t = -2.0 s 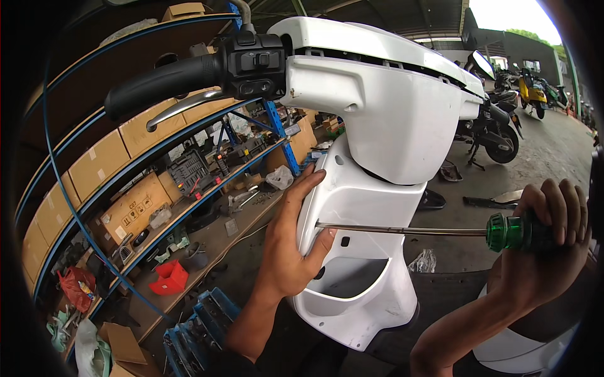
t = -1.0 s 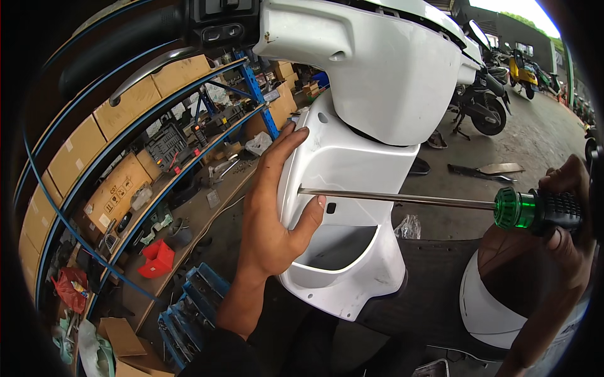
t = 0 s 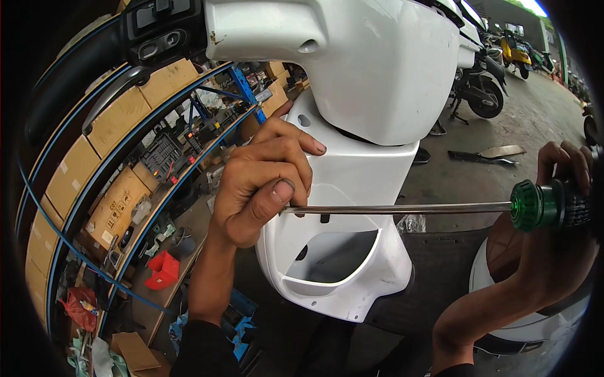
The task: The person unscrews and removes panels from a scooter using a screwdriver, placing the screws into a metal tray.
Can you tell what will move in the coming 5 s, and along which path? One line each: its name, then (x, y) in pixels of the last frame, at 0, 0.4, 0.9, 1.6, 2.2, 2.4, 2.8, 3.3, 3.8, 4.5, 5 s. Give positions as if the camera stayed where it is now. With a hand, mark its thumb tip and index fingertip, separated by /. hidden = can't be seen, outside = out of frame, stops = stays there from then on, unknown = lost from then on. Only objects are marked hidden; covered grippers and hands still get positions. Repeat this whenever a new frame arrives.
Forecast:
long screwdriver with green and black handle: (477, 207) (471, 204) (483, 218) (482, 217) (475, 215) (476, 215) (474, 223) (474, 215) (478, 207) (479, 206) (474, 207)
left hand: (295, 195)/(298, 205) (294, 193)/(303, 197) (301, 188)/(310, 196) (299, 188)/(315, 193) (289, 188)/(306, 192) (286, 191)/(304, 196) (291, 190)/(307, 196) (293, 192)/(308, 196) (288, 194)/(306, 194) (282, 164)/(326, 125) (276, 165)/(320, 139)

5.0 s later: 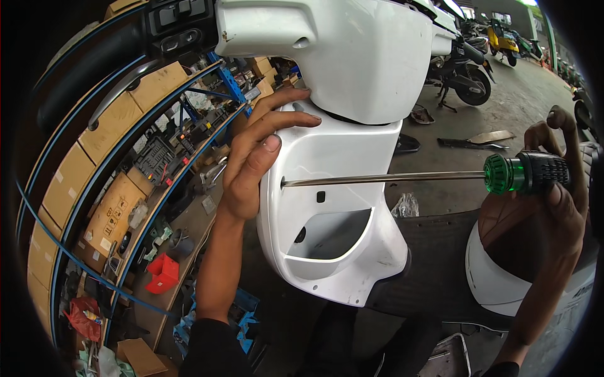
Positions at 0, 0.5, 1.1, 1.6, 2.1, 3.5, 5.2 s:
long screwdriver with green and black handle: (456, 175) (459, 184) (461, 177) (456, 178) (440, 197) (225, 294) (472, 180)
right hand: (555, 158)/(526, 113) (572, 184)/(552, 116) (564, 184)/(551, 114) (549, 206)/(541, 116) (502, 246)/(510, 194) (320, 178)/(311, 172) (552, 228)/(573, 153)

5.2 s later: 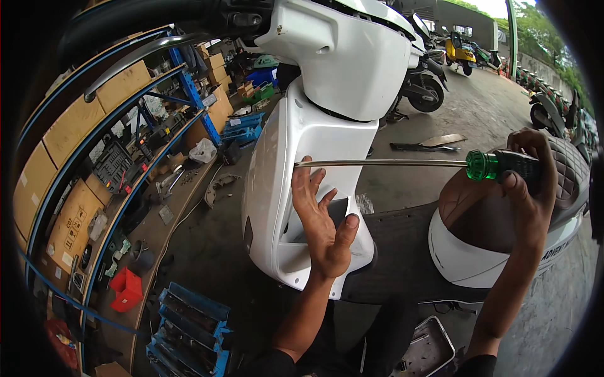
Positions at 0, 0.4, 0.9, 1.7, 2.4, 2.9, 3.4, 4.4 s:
long screwdriver with green and black handle: (439, 163) (447, 163) (472, 271) outside (396, 367) (375, 347) hidden hidden
rectangular metal tray: (427, 348) (427, 348) (427, 348) (415, 365) (420, 306) stops
small dark screw: (296, 165) (296, 165) (389, 227) hidden hidden hidden hidden hidden
left hand: (356, 217)/(291, 167) (355, 216)/(292, 170) (383, 239)/(378, 232) (386, 351)/(389, 343) (353, 343)/(346, 335) (321, 366)/(319, 362) (572, 209)/(569, 199) (554, 185)/(554, 189)
right hand: (506, 185)/(518, 139) (520, 174)/(516, 134) (511, 299)/(514, 279) outside (385, 301)/(388, 298) (372, 362)/(376, 360) unknown

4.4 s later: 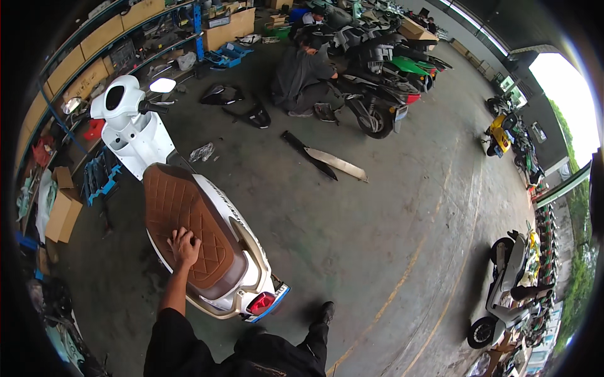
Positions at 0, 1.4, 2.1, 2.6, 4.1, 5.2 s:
long screwdriver with green and black handle: hidden (321, 119) (222, 108) (180, 138) (175, 142) (176, 149)
left hand: (194, 239)/(189, 239) (172, 140)/(159, 153) (143, 98)/(147, 101) (130, 107)/(131, 109) (170, 165)/(165, 165) (169, 165)/(164, 166)
right hand: (329, 367)/(325, 375) (319, 118)/(322, 121) (229, 103)/(231, 105) (187, 132)/(182, 134) (181, 135)/(175, 137) (185, 143)/(179, 144)

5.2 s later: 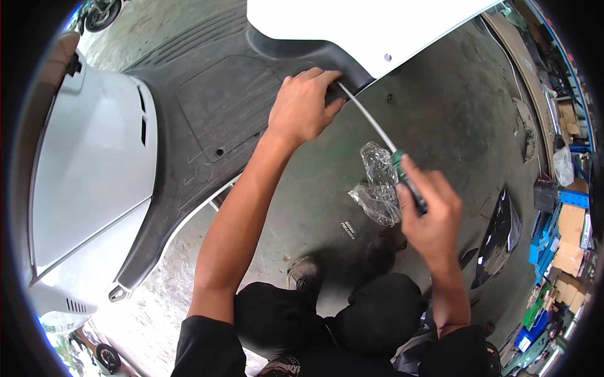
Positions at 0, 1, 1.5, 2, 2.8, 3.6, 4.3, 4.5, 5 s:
long screwdriver with green and black handle: (386, 140) (406, 160) (375, 149) (407, 209) (388, 200) (399, 195) (399, 195) hidden hidden
left hand: (338, 99)/(339, 78) (337, 104)/(339, 85) (336, 102)/(338, 77) (338, 105)/(341, 83) (341, 90)/(340, 84) (342, 91)/(329, 77) (336, 91)/(329, 80) (339, 90)/(337, 81) (313, 180)/(316, 172)
right hand: (406, 188)/(406, 158) (426, 212)/(424, 180) (385, 188)/(391, 167) (411, 235)/(416, 223) (396, 224)/(400, 211) (405, 218)/(409, 207) (404, 218)/(408, 206) (404, 221)/(407, 208) (314, 179)/(309, 167)

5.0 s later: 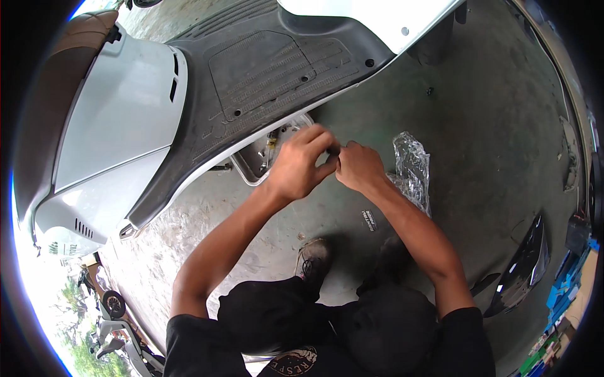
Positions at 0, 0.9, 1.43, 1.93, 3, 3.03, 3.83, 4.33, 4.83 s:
long screwdriver with green and black handle: hidden (410, 104) outside outside outside outside outside outside outside
rectangular metal tray: (267, 151) (285, 152) (323, 148) stops
left hand: (328, 155)/(330, 147) (344, 165)/(344, 153) (341, 74)/(365, 45) (341, 79)/(365, 55) (345, 79)/(366, 54) (347, 79)/(367, 55) (354, 76)/(362, 57) (354, 73)/(362, 51) (374, 53)/(364, 49)
right hand: (335, 158)/(333, 146) (470, 115)/(484, 74) unknown

